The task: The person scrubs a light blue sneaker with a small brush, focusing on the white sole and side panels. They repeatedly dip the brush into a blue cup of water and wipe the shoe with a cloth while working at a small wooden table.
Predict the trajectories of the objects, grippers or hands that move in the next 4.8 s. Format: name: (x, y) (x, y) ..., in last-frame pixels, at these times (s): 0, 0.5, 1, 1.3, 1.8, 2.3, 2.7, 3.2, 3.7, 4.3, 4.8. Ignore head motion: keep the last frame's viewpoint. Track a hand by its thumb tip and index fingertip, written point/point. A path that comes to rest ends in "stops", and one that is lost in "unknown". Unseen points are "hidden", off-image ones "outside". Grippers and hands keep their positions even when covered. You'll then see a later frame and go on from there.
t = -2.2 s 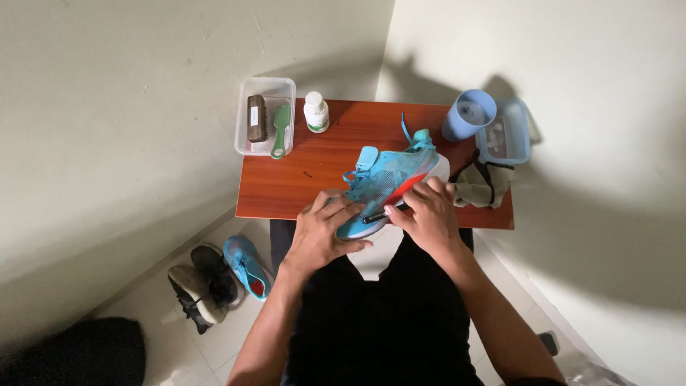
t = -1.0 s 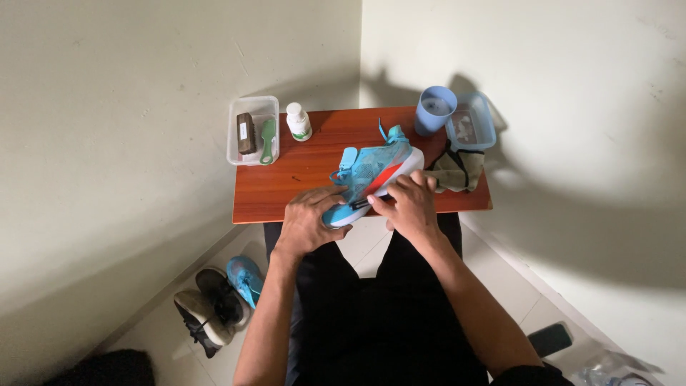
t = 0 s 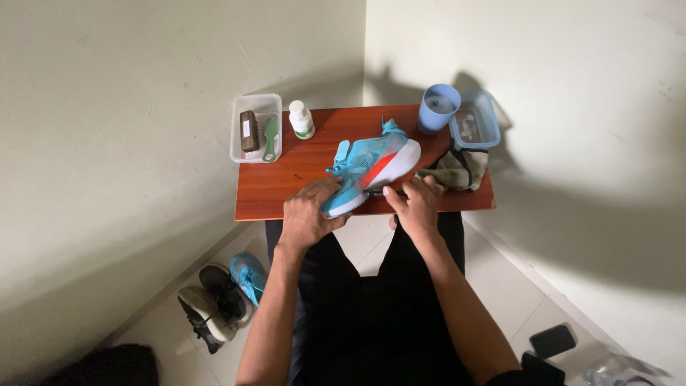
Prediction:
small black brush: (388, 193) (385, 194) (383, 198) (397, 195) (394, 198) (386, 200) (393, 195) (383, 195) (380, 197) (374, 199) (382, 196)
left hand: (349, 213)/(341, 189) (353, 211)/(341, 189) (347, 201)/(343, 192) (348, 202)/(342, 194) (347, 199)/(341, 192) (346, 197)/(340, 190) (346, 197)/(340, 189) (346, 193)/(340, 186) (346, 193)/(341, 185) (346, 198)/(341, 187) (351, 204)/(345, 192)
right hand: (381, 191)/(402, 198) (381, 193)/(401, 205) (379, 196)/(395, 210) (395, 194)/(410, 210) (394, 197)/(407, 210) (386, 198)/(398, 211) (393, 196)/(404, 209) (384, 193)/(394, 209) (380, 195)/(392, 211) (371, 195)/(384, 206) (379, 194)/(396, 209)

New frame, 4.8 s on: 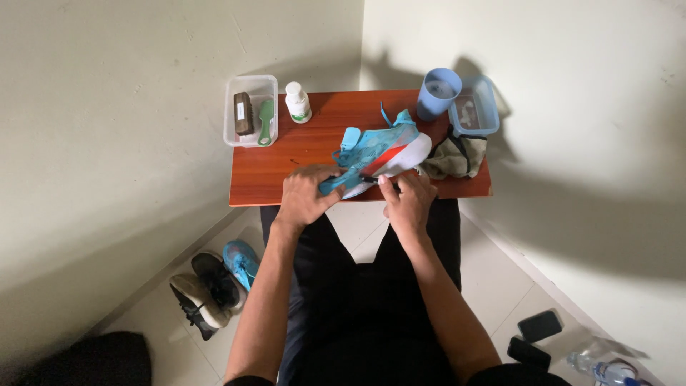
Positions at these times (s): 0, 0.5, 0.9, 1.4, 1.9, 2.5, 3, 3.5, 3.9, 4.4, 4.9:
small black brush: (379, 181) (391, 179) (385, 175) (383, 171) (387, 169) (391, 168) (393, 175) (394, 177) (386, 178) (379, 179) (371, 181)
left hand: (349, 188)/(343, 176) (355, 204)/(345, 179) (356, 205)/(345, 178) (354, 203)/(344, 176) (355, 201)/(345, 176) (356, 199)/(346, 173) stops
right hand: (376, 178)/(394, 194) (388, 176)/(404, 183) (381, 173)/(400, 181) (380, 167)/(400, 175) (384, 165)/(403, 175) (388, 163)/(406, 177) (392, 173)/(405, 189) (394, 172)/(405, 190) (386, 172)/(395, 191) (376, 174)/(389, 189) (370, 175)/(383, 191)

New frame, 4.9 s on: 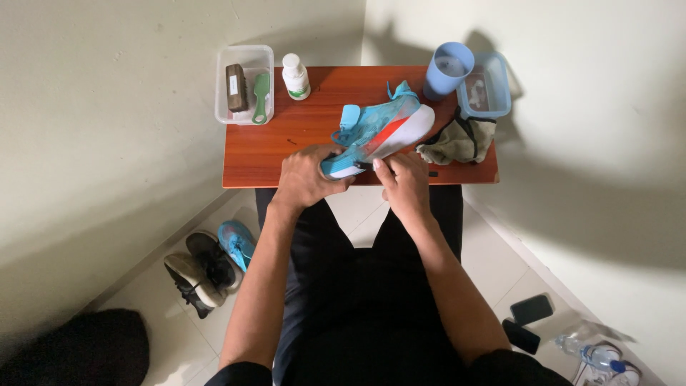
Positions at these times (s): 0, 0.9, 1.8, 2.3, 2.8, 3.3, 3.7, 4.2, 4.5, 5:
small black brush: (373, 166) (380, 161) (402, 160) (406, 164) (404, 160) (395, 159) (396, 158) (393, 160) (383, 165) (381, 161)
right hand: (373, 160)/(386, 176) (379, 156)/(393, 174) (403, 158)/(414, 173) (408, 161)/(417, 178) (405, 158)/(417, 176) (394, 157)/(407, 174) (395, 155)/(406, 173) (398, 156)/(399, 176) (387, 158)/(384, 183) (383, 157)/(384, 191)

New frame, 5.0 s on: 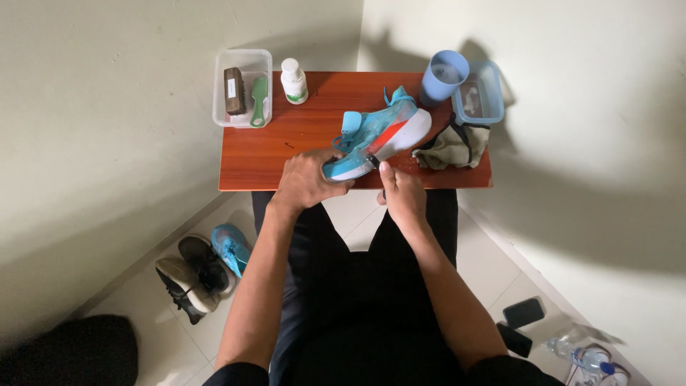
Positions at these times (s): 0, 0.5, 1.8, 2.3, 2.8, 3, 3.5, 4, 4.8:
small black brush: (378, 164) (395, 155) (392, 151) (393, 158) (382, 164) (389, 164) (389, 165) (388, 162) (389, 154)
left hand: (350, 184)/(342, 162) (349, 183)/(343, 154) (349, 176)/(360, 146) (350, 178)/(361, 151) (349, 180)/(360, 153) (351, 179)/(362, 152) (352, 179)/(361, 153) (353, 180)/(361, 155) (353, 185)/(356, 162)
right hand: (381, 160)/(381, 194) (396, 155)/(403, 176) (391, 149)/(402, 177) (394, 154)/(404, 180) (380, 156)/(393, 180) (391, 159)/(403, 183) (390, 160)/(404, 183) (387, 158)/(406, 174) (376, 148)/(397, 156)

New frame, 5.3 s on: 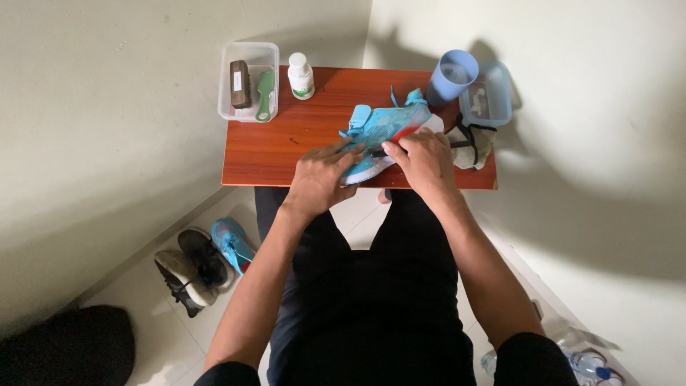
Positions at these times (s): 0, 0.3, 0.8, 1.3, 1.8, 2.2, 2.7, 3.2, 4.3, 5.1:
small black brush: (391, 152) (418, 149) (428, 150) (414, 153) (401, 159) (409, 152) (420, 147) (414, 149) (417, 148) (397, 153)
right hand: (384, 146)/(408, 157) (404, 145)/(427, 158) (417, 146)/(441, 160) (407, 152)/(426, 165) (397, 156)/(414, 173) (401, 150)/(420, 165) (411, 141)/(431, 159) (406, 144)/(425, 162) (409, 144)/(429, 160) (390, 148)/(409, 163)

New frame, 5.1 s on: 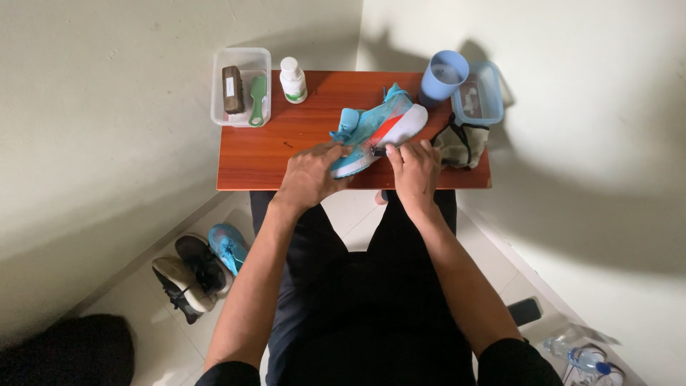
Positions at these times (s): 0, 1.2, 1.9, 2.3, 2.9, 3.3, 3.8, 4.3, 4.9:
small black brush: (390, 153) (389, 150) (384, 153) (415, 153) (423, 151) (383, 154) (382, 158) (402, 157) (417, 152)
right hand: (383, 148)/(402, 163) (384, 144)/(400, 162) (379, 147)/(395, 161) (409, 147)/(422, 165) (421, 145)/(432, 165) (379, 148)/(395, 166) (380, 152)/(392, 170) (402, 150)/(412, 169) (416, 145)/(426, 167)

